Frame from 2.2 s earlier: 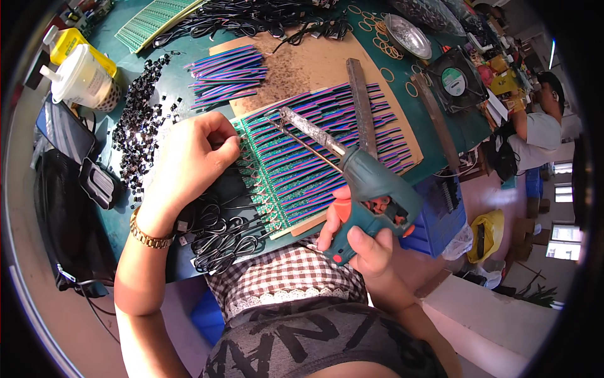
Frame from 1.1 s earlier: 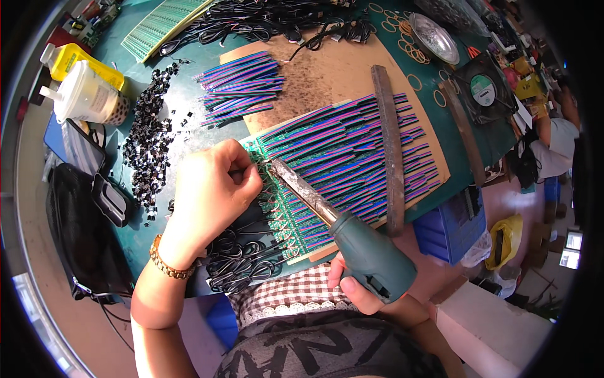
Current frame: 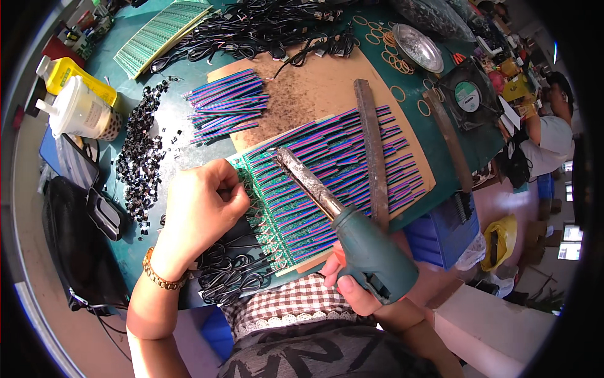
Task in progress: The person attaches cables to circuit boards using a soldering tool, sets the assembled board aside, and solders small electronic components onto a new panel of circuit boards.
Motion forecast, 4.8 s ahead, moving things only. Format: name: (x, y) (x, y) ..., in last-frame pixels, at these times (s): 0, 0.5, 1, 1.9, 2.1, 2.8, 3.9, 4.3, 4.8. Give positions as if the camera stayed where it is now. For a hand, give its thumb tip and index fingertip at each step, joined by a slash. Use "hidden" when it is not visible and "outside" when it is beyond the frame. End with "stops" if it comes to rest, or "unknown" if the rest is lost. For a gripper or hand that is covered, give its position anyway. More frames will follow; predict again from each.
teal soldering gun: (361, 236) (359, 238) (341, 241) (340, 243) (346, 245) (350, 250) (402, 221) (339, 175) (336, 194)
black USB cable: (232, 230) (232, 231) (224, 230) (222, 227) (221, 227) (215, 224) (198, 203) (192, 195) (192, 195)
black USB cable: (307, 50) (307, 50) (307, 50) (307, 50) (307, 50) (307, 50) (183, 221) (225, 277) (239, 258)
left hand: (239, 189)/(231, 189) (236, 188)/(229, 187) (236, 182)/(234, 183) (233, 183)/(229, 184) (234, 182)/(230, 183) (224, 170)/(223, 162) (204, 126)/(222, 141) (247, 244)/(247, 243) (264, 257)/(256, 257)
right hand: (333, 282)/(330, 267) (335, 283)/(331, 249) (324, 287)/(320, 269) (323, 296)/(317, 265) (323, 286)/(319, 265) (327, 285)/(318, 255) (368, 273)/(366, 234) (282, 252)/(297, 192) (280, 251)/(291, 200)

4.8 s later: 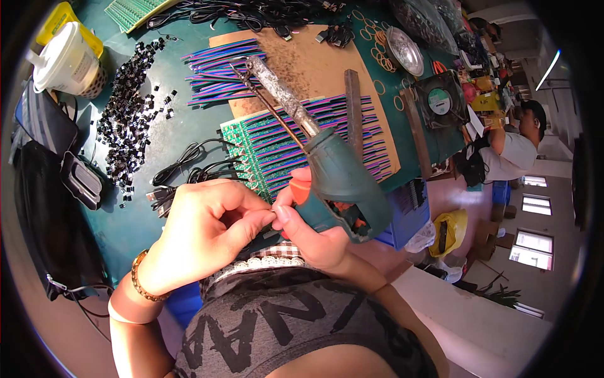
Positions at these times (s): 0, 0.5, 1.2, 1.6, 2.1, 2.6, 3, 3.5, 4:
teal soldering gun: (332, 165) (367, 142) (323, 146) (351, 144) (338, 217) (327, 218) (340, 221) (337, 213) (329, 215)
black USB cable: (231, 221) (234, 224) (228, 210) (221, 203) (215, 177) (212, 180) (207, 185) stops
left hand: (264, 218)/(256, 219) (249, 199)/(251, 188) (260, 204)/(257, 203) (232, 185)/(231, 182) (225, 148)/(220, 149) (228, 149)/(220, 148) (227, 148)/(219, 146) stops
right hand: (277, 213)/(293, 167) (316, 193)/(326, 151) (277, 203)/(286, 153) (296, 199)/(315, 152) (313, 249)/(309, 235) (305, 243)/(305, 241) (310, 247)/(308, 240) (310, 247)/(307, 229) (303, 248)/(299, 234)

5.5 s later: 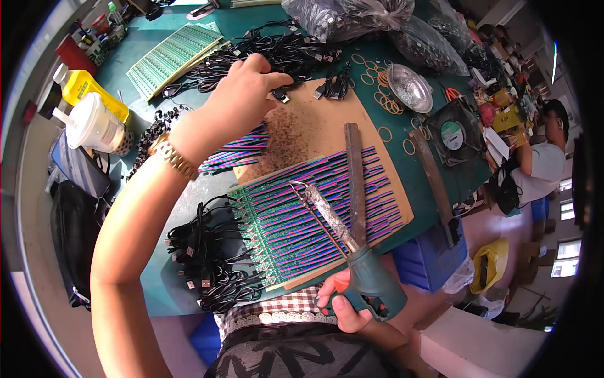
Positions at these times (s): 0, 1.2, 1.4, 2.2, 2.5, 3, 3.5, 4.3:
teal soldering gun: (368, 270) (339, 276) (336, 266) (341, 248) (330, 245) (320, 253) (324, 253) (348, 251)
black USB cable: (278, 94) (197, 228) (206, 234) (210, 232) (214, 233) (215, 234) (216, 234) (205, 234)
left hand: (272, 96)/(275, 87) (231, 183)/(226, 185) (236, 190)/(234, 187) (232, 192)/(227, 193) (234, 192)/(228, 193) (233, 193)/(227, 195) (233, 194)/(227, 196) (231, 185)/(221, 191)
right hand: (331, 301)/(331, 280) (309, 304)/(307, 291) (306, 299)/(302, 277) (306, 290)/(305, 260) (306, 291)/(303, 259) (316, 295)/(301, 277) (306, 296)/(299, 274) (339, 295)/(324, 257)

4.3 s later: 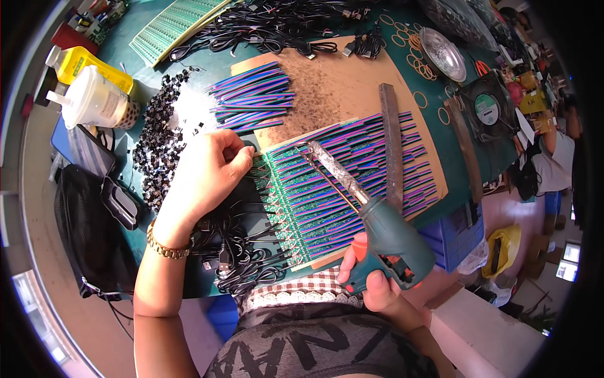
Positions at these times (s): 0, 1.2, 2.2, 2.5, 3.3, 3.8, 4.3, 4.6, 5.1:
teal soldering gun: (385, 229) (362, 229) (358, 228) (372, 232) (385, 236) (384, 235) (414, 250) (452, 232) (462, 230)
black USB cable: (222, 208) (219, 206) (221, 205) (220, 207) (221, 207) (218, 209) (217, 217) (212, 217) (211, 207)
left hand: (251, 152)/(240, 159) (258, 162)/(241, 165) (255, 161)/(240, 166) (255, 161)/(238, 166) (255, 161)/(238, 162) (250, 162)/(239, 159) (262, 169)/(245, 154) (273, 169)/(263, 167) (272, 170)/(265, 167)
right hand: (374, 279)/(357, 234) (353, 277)/(336, 242) (344, 273)/(332, 254) (355, 277)/(345, 239) (364, 282)/(355, 239) (369, 286)/(353, 241) (397, 295)/(383, 253) (441, 277)/(416, 236) (453, 274)/(429, 234)

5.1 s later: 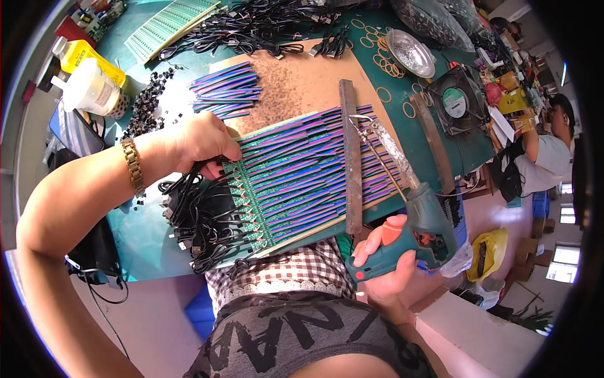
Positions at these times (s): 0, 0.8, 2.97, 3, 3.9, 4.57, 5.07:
teal soldering gun: (425, 212) (405, 212) (440, 145) (442, 140) (429, 138) (435, 141) (436, 137)
circuit board strip with ribbon wires and black cables: (247, 198) (247, 190) (209, 339) (217, 338) (235, 346) (155, 372) (155, 372)
black USB cable: (184, 189) (190, 174) hidden hidden hidden hidden hidden
long black cord: hidden (112, 330) (112, 330) (112, 330) (112, 330) (98, 343) (100, 348)
left hand: (241, 157)/(235, 155) (236, 239)/(254, 220) (186, 306)/(191, 298) (195, 310)/(199, 301) (236, 358)/(241, 353) (119, 329)/(105, 318) (116, 344)/(105, 327)
right hand: (418, 256)/(391, 218) (397, 255)/(371, 215) (438, 177)/(418, 153) (437, 167)/(419, 143) (435, 134)/(418, 116) (431, 141)/(411, 123) (430, 144)/(411, 126)

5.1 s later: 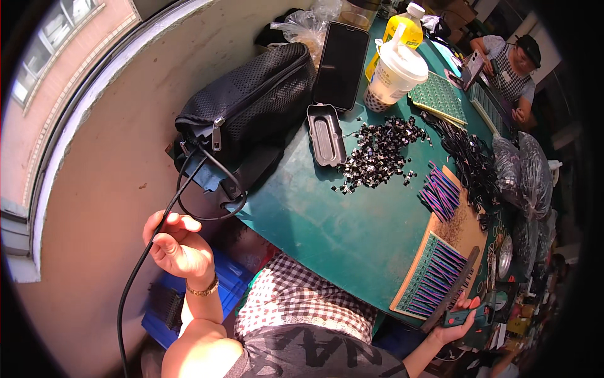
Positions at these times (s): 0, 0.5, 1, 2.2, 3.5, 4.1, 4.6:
long black cord: (151, 244) (154, 240) (257, 283) hidden hidden hidden hidden
left hand: (155, 243)/(159, 213) (156, 250)/(166, 227) outside (566, 247)/(562, 252) outside outside outside
right hand: (476, 311)/(476, 295) (473, 312)/(475, 296) (465, 314)/(472, 301) (463, 309)/(469, 296) (466, 307)/(469, 296) (467, 308)/(471, 298) (467, 312)/(471, 303)

